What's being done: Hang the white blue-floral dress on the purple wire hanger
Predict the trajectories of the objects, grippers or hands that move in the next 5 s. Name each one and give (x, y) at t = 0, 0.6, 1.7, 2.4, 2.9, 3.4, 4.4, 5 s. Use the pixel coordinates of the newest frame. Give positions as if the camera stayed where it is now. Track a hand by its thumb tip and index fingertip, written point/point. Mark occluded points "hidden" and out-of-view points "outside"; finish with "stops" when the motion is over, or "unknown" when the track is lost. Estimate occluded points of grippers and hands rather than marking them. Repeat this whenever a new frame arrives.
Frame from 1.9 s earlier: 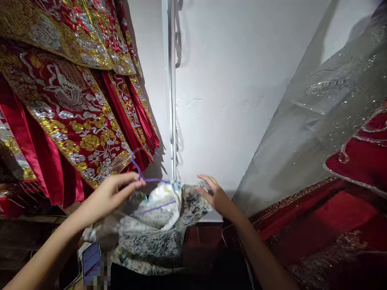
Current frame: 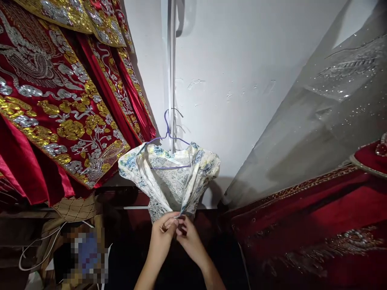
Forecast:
white blue-floral dress: (171, 181) (181, 186) (173, 197) (190, 189) (158, 199) (172, 243) (166, 272) (155, 248)
left hand: (181, 222)/(182, 218) (191, 162)/(178, 158) (181, 172)/(172, 159) (162, 182)/(163, 181) (130, 172)/(118, 188) (156, 196)/(157, 197) unknown
right hand: (175, 232)/(175, 222) (186, 219)/(185, 228) (182, 166)/(180, 171) (252, 165)/(250, 165) (199, 187)/(200, 189) (190, 204)/(187, 214) (176, 239)/(185, 248) (196, 210)/(190, 197)

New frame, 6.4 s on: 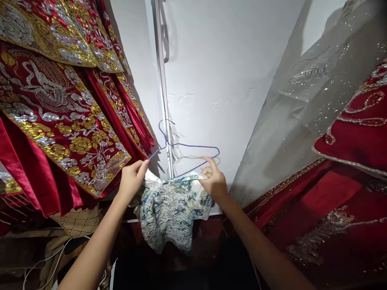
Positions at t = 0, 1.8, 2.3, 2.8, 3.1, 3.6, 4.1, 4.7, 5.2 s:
white blue-floral dress: (171, 208) (172, 203) (186, 194) (178, 194) (171, 204) (164, 231) (173, 214) (170, 201) (166, 201)
purple wire hanger: (172, 155) (159, 147) (166, 146) (159, 142) (131, 156) (136, 207) (184, 164) (165, 154) (167, 152)
left hand: (149, 164)/(144, 175) (126, 160)/(130, 159) (139, 169)/(141, 171) (132, 171)/(134, 170) (135, 167)/(135, 172) (152, 180)/(164, 197) unknown

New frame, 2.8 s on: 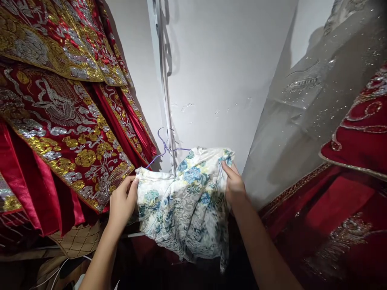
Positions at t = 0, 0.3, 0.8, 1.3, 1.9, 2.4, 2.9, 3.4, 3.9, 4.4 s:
white blue-floral dress: (186, 205) (181, 217) (174, 247) (181, 228) (178, 214) (172, 213) (183, 201) (184, 205) (181, 205) (184, 207)
purple wire hanger: (166, 152) (140, 168) (148, 223) (190, 173) (172, 164) (175, 162) stops
left hand: (138, 182)/(139, 181) (140, 178)/(140, 183) (159, 191)/(172, 210) unknown
right hand: (221, 158)/(218, 150) (195, 169)/(188, 153) (198, 258)/(187, 209) (221, 205)/(215, 178) (204, 196)/(200, 176) (180, 239)/(182, 254) (183, 244)/(181, 256) (189, 171)/(186, 179) (185, 183)/(182, 190) (187, 234)/(187, 247)

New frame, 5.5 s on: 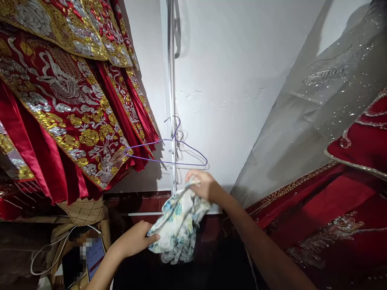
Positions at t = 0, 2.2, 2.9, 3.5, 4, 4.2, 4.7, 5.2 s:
white blue-floral dress: (179, 223) (183, 200) (180, 253) (168, 207) (181, 196) (182, 189) (175, 183) (177, 180)
purple wire hanger: (171, 149) (180, 142) (159, 183) (147, 148) (174, 145) stops
left hand: (165, 237)/(157, 242) (131, 158)/(140, 160) (172, 195)/(172, 186) (139, 175)/(139, 167) (177, 203)/(177, 210) (179, 210)/(178, 215) (184, 212)/(186, 215) (188, 211)/(187, 202)
right hand: (191, 187)/(185, 184) (227, 154)/(219, 159) (195, 246)/(185, 230) (198, 149)/(193, 151) unknown

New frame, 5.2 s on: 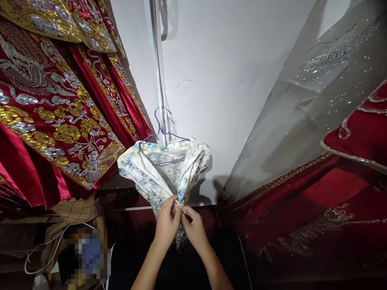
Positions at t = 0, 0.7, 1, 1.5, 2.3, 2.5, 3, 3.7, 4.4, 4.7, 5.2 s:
white blue-floral dress: (169, 176) (174, 181) (173, 179) (170, 187) (180, 179) (186, 182) (173, 178) (168, 206) (163, 239) (170, 222) (167, 214)
left hand: (180, 206)/(180, 197) (171, 187)/(156, 179) (163, 154)/(148, 146) (168, 157)/(151, 146) (169, 187)/(161, 177) (152, 158)/(141, 149) (126, 153)/(128, 155) (133, 190)/(135, 181) (156, 200)/(163, 194) (157, 223)/(155, 230) (143, 216)/(141, 218)
right hand: (180, 212)/(179, 218) (178, 212)/(181, 217) (180, 210)/(183, 215) (180, 164)/(178, 151) (224, 133)/(222, 139) (238, 162)/(233, 170) (221, 175)/(226, 177) (207, 188)/(207, 193) (158, 231)/(159, 222) (175, 206)/(177, 205) (180, 163)/(176, 164)

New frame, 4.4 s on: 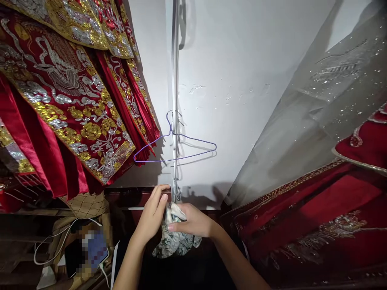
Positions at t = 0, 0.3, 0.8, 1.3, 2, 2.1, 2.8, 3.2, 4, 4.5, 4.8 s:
white blue-floral dress: (176, 235) (182, 219) (177, 213) (168, 196) (185, 197) (186, 197) (185, 184) (186, 180) (160, 231) (179, 188) (160, 192)
purple wire hanger: (173, 143) (173, 143) (173, 143) (175, 146) (174, 140) (174, 141) (170, 136) (153, 135) (157, 189) (189, 134) (170, 150)
left hand: (168, 198)/(175, 193) (167, 221)/(165, 227) (154, 213)/(152, 215) (141, 162)/(142, 149) (144, 159)/(146, 156) (143, 158)/(146, 154) (149, 147)/(149, 141) (143, 145)/(145, 145) (177, 162)/(175, 169) unknown
right hand: (171, 227)/(171, 219) (190, 203)/(191, 202) (189, 164)/(185, 165) (191, 175)/(185, 174) (214, 153)/(211, 142) (214, 154)/(212, 145) unknown

